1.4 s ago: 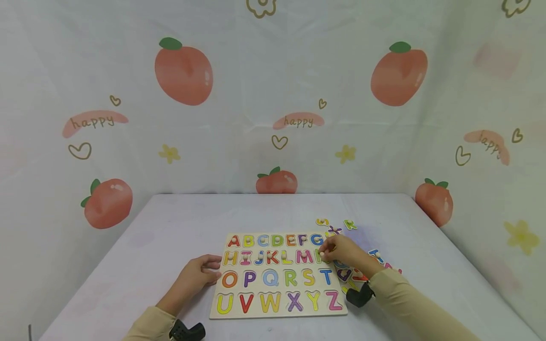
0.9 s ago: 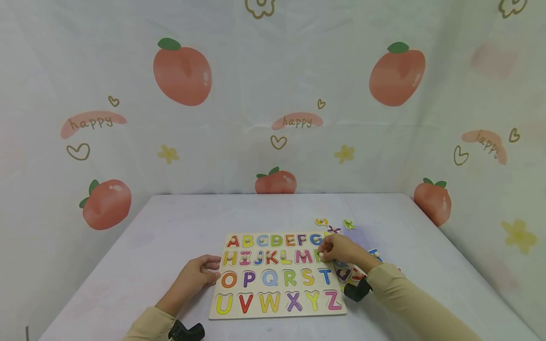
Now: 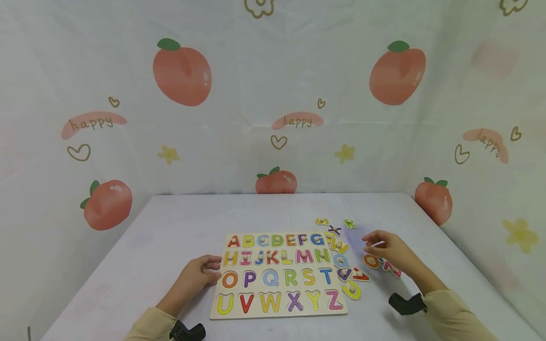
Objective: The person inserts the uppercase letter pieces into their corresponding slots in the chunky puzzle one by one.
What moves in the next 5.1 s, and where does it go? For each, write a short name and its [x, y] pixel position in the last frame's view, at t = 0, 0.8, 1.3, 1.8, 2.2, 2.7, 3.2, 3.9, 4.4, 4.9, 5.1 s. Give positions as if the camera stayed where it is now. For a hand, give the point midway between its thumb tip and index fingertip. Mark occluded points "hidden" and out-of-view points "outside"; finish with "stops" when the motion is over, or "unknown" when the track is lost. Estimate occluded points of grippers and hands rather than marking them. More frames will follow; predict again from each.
orange letter O piece: [371, 261] [371, 261] [370, 259] [345, 248] [300, 248] [250, 261] [232, 275] [228, 278] stops
right hand: [362, 248] [371, 264] [370, 263] [343, 252] [298, 252] [248, 265] [229, 277] [224, 283] [224, 284] [244, 265] [270, 247]

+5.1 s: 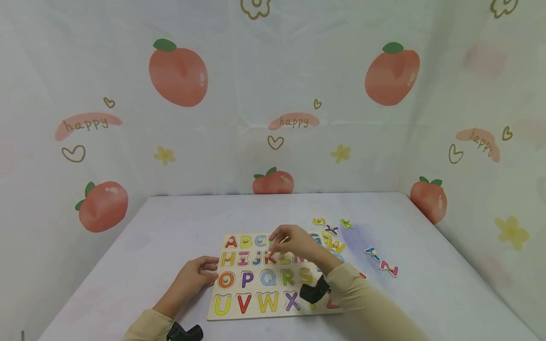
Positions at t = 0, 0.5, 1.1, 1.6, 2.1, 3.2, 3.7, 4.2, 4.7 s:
purple letter P piece: [341, 273] [341, 273] [341, 273] [341, 273] [340, 272] [325, 255] [278, 252] [245, 275] [244, 278]
right hand: [267, 247] [331, 218] [343, 245] [337, 271] [337, 276] [322, 257] [274, 254] [244, 274] [241, 280]

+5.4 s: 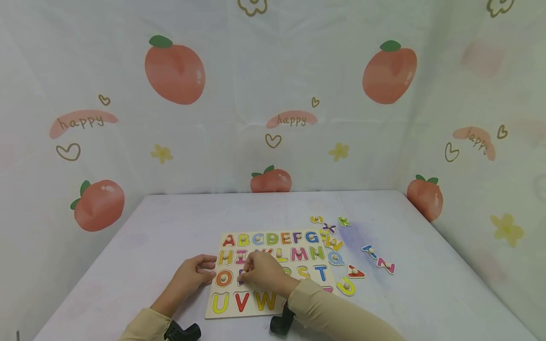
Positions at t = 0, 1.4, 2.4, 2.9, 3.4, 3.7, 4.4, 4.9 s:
light blue letter Q piece: [334, 258] [334, 258] [334, 258] [334, 258] [334, 258] [325, 243] [276, 259] [265, 274]
right hand: [239, 279] [277, 234] [343, 229] [332, 259] [333, 260] [322, 248] [272, 262] [262, 276]

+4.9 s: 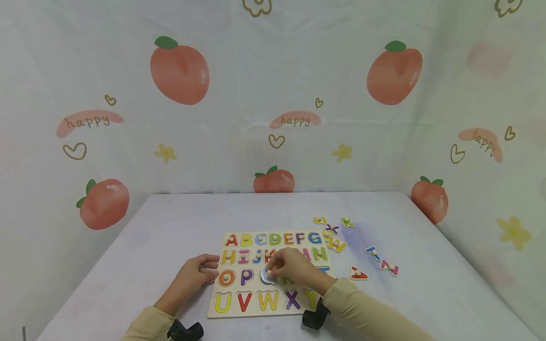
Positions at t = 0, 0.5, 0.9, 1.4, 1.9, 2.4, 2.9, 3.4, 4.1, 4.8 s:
right hand: [264, 276] [262, 278] [262, 280] [267, 270] [303, 244] [334, 230] [352, 224] [351, 214] [347, 221] [346, 222]

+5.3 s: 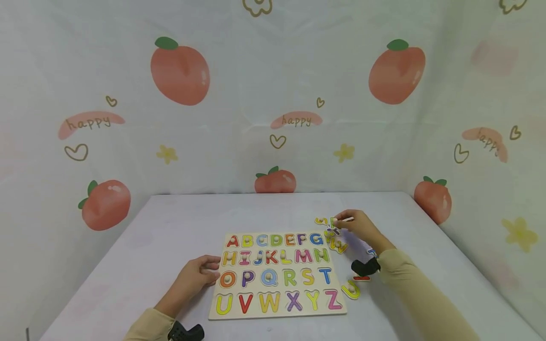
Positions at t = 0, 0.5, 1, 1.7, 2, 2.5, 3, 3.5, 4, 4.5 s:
green letter R piece: [334, 224] [303, 250] [289, 274] stops
right hand: [332, 223] [300, 252] [285, 273] [285, 278] [285, 279] [285, 279] [300, 256] [335, 222] [323, 212] [319, 221]

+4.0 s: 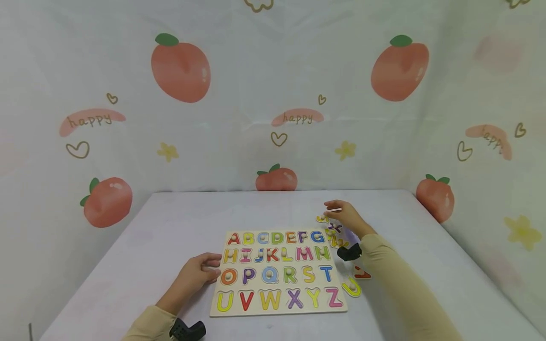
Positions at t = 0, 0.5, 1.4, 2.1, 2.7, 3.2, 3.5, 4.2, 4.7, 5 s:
yellow letter S piece: [322, 219] [322, 218] [320, 212] [308, 240] [307, 271] stops
right hand: [324, 210] [320, 219] [320, 214] [307, 244] [305, 275] [304, 277] [304, 278] [313, 263] [347, 232] [368, 234]

